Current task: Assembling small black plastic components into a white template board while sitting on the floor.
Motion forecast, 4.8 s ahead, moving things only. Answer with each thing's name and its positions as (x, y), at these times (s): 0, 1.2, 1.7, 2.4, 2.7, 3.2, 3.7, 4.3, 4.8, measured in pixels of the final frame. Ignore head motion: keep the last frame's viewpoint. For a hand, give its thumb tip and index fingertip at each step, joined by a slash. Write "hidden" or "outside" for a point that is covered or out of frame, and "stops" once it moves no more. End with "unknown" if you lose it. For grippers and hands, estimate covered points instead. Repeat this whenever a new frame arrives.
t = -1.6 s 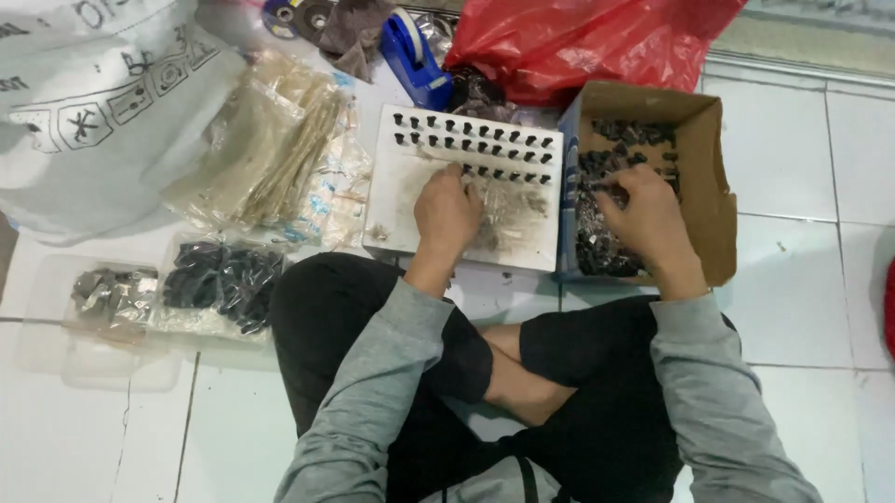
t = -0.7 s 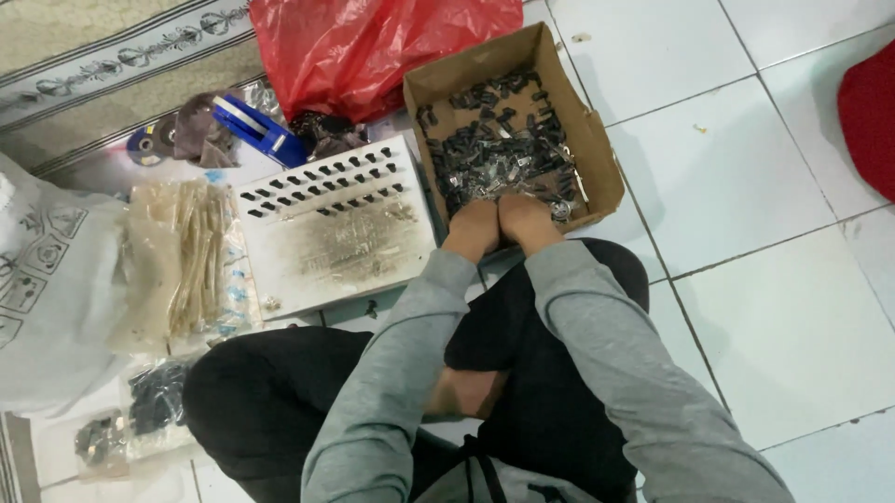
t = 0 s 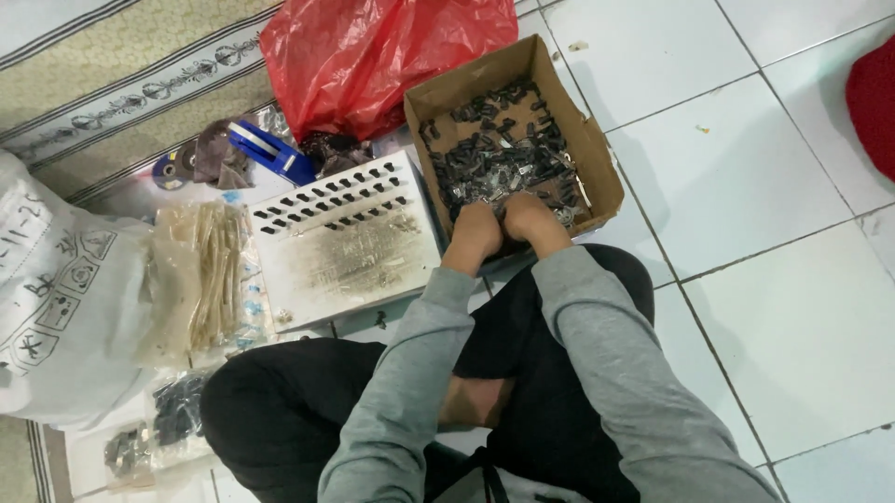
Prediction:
small black plastic component: hidden (483, 197) (338, 246) (356, 231) (362, 237) (373, 233) (317, 227) (330, 224) (322, 217)
left hand: (487, 222)/(489, 226) (479, 198)/(484, 189) (324, 257)/(325, 242) (338, 243)/(340, 233) (341, 245)/(341, 234) (350, 245)/(351, 235) (309, 282)/(290, 248) (332, 260)/(312, 232) (322, 253)/(320, 247)
right hand: (513, 217)/(512, 217) (530, 177)/(524, 177) (363, 234)/(360, 236) (348, 233)/(348, 237) (353, 240)/(353, 242) (365, 242)/(366, 236) (306, 232)/(302, 227) (318, 229)/(316, 224) (396, 191)/(395, 178)

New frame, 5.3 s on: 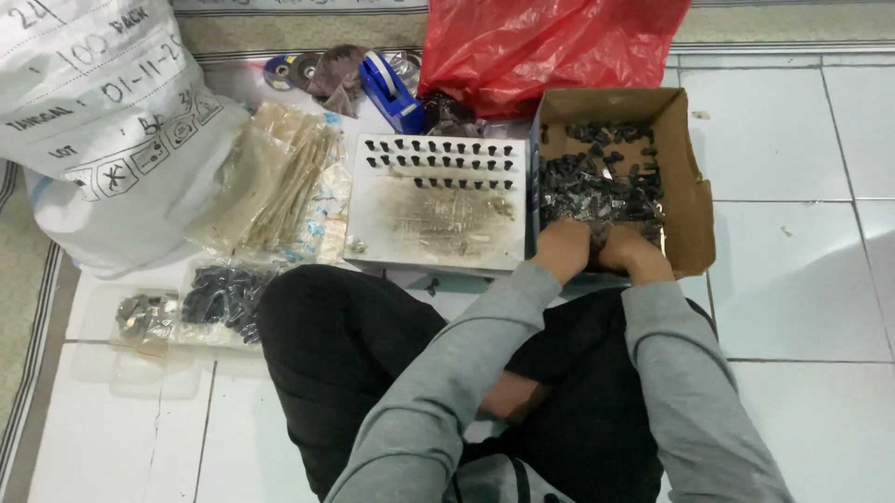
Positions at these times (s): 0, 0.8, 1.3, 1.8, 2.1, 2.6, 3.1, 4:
small black plastic component: hidden hidden hidden hidden hidden (443, 185) (391, 179) (383, 170)
left hand: (583, 231)/(576, 231) (580, 235)/(578, 246) (579, 240)/(575, 251) (574, 233)/(573, 249) (588, 231)/(587, 233) (440, 194)/(443, 181) (376, 185)/(385, 179) (373, 176)/(378, 166)
right hand: (599, 255)/(606, 250) (600, 247)/(598, 247) (595, 238)/(594, 244) (594, 238)/(603, 248) (611, 236)/(611, 242) (543, 206)/(543, 205) (389, 178)/(387, 181) (376, 176)/(375, 166)

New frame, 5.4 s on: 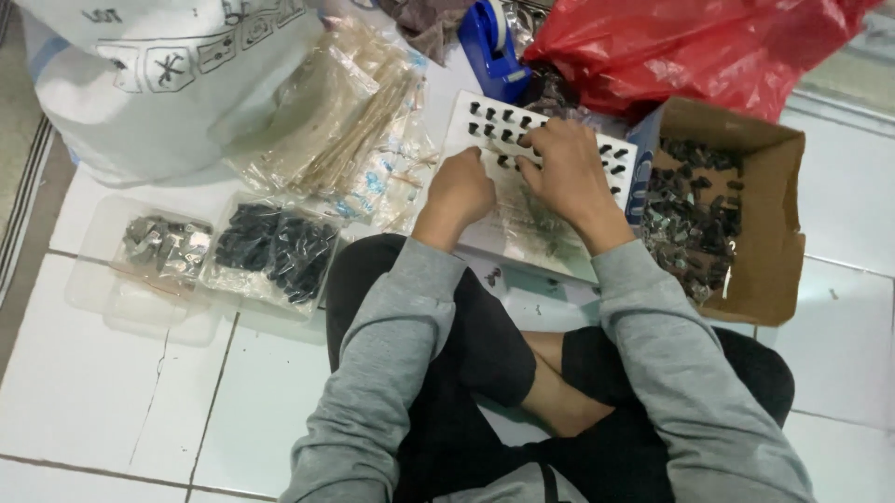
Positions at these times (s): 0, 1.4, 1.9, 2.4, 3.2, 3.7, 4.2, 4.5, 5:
small black plastic component: hidden hidden hidden hidden (552, 168) (502, 135) (506, 126) (508, 125) (500, 111)
left hand: (483, 182)/(475, 157) (639, 264)/(629, 259) (635, 250)/(629, 250) (629, 243)/(624, 251) (548, 180)/(554, 166) (496, 148)/(500, 132) (493, 129)/(499, 117) (496, 129)/(500, 117) (488, 119)/(495, 108)
right hand: (523, 160)/(526, 147) (634, 249)/(629, 252) (646, 244)/(643, 252) (643, 250)/(638, 249) (630, 186)/(622, 187) (532, 127)/(527, 130) (523, 127)/(515, 129) (522, 130)/(516, 133) (509, 116)/(506, 108)

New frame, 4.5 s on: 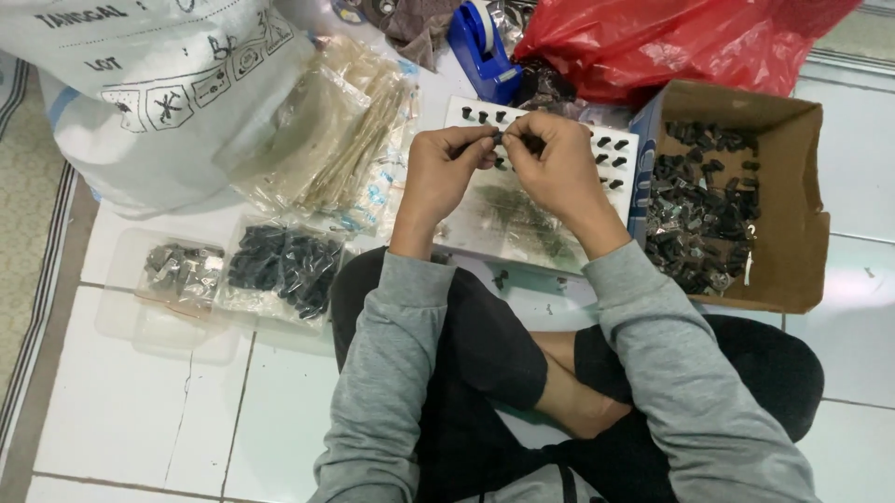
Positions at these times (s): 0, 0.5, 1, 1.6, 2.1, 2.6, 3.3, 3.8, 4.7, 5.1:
small black plastic component: (498, 137) (489, 124) (488, 147) stops
left hand: (486, 142)/(490, 130) (479, 132)/(486, 121) (475, 192)/(472, 158) (474, 193)/(473, 162) (522, 172)/(518, 154) (651, 244)/(646, 241) (640, 250)/(632, 253) (677, 265)/(664, 250) (644, 232)/(637, 234) (675, 217)/(681, 204)
right hand: (510, 142)/(504, 145) (497, 129)/(494, 122) (490, 158)/(493, 151) (487, 163)/(486, 148) (594, 162)/(598, 152) (660, 260)/(660, 258) (648, 246)/(642, 253) (664, 253)/(673, 253) (652, 244)/(658, 252) (702, 220)/(696, 221)

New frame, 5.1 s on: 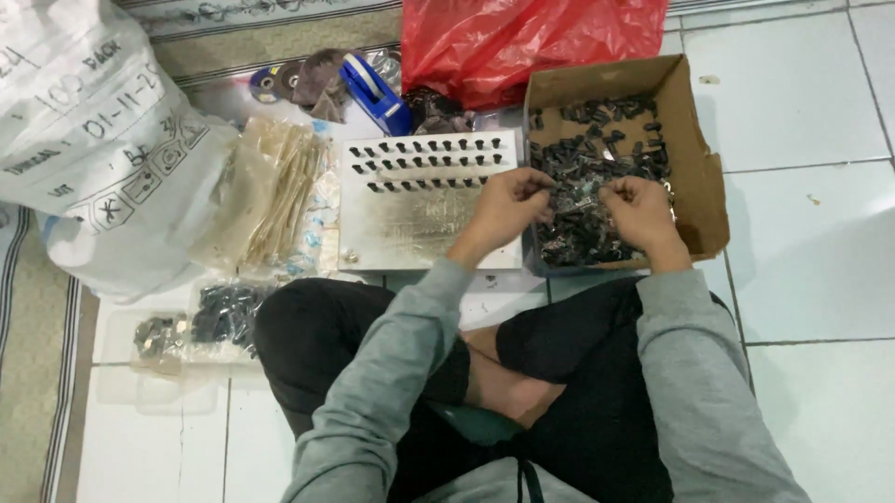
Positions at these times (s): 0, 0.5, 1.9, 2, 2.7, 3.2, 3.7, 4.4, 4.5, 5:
small black plastic component: (551, 189) (358, 183) (331, 162) (332, 166) (365, 191) stops
small clear plastic bag: hidden hidden hidden hidden hidden hidden (262, 207) (231, 188) (229, 186) (207, 157)
left hand: (547, 199)/(553, 186) (352, 192)/(357, 177) (336, 170)/(336, 153) (330, 189)/(328, 164) (356, 222)/(364, 198) (325, 215)/(317, 200) (253, 239)/(255, 243) (213, 221)/(213, 220) (213, 222)/(214, 221) (180, 196)/(185, 193)
right hand: (606, 193)/(605, 195) (385, 183)/(383, 183) (337, 164)/(335, 160) (345, 164)/(343, 160) (368, 191)/(367, 183) (416, 237)/(417, 232) (468, 262)/(467, 257) (473, 259)/(475, 254) stops

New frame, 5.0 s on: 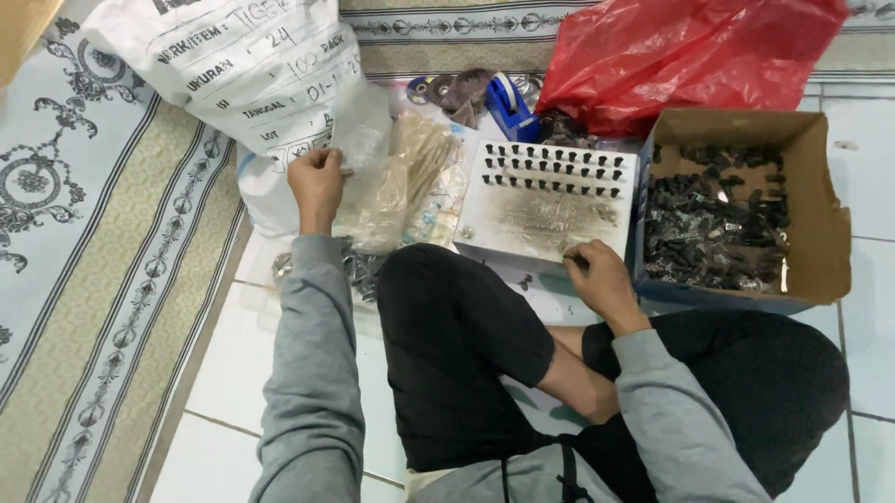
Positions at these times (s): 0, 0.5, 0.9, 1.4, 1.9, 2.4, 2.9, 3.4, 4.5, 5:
small clear plastic bag: (361, 129) (504, 222) (517, 290) (515, 341) (506, 317) (513, 333) (551, 328) (566, 314) (536, 298) (529, 290)
left hand: (333, 155)/(336, 154) (482, 233)/(479, 238) (530, 300)/(522, 291) (477, 308)/(481, 311) (423, 277)/(426, 283) (483, 307)/(482, 321) (547, 340)/(534, 346) (559, 341)/(548, 331) (536, 331)/(535, 314) (512, 299)/(514, 291)
right hand: (569, 264)/(568, 258) (501, 291)/(511, 263) (530, 323)/(535, 327) (596, 297)/(542, 307) (590, 344)/(578, 322) (553, 347)/(562, 328) (577, 329)/(571, 328) (601, 323)/(602, 307) (577, 308)/(585, 284) (569, 312)/(576, 287)

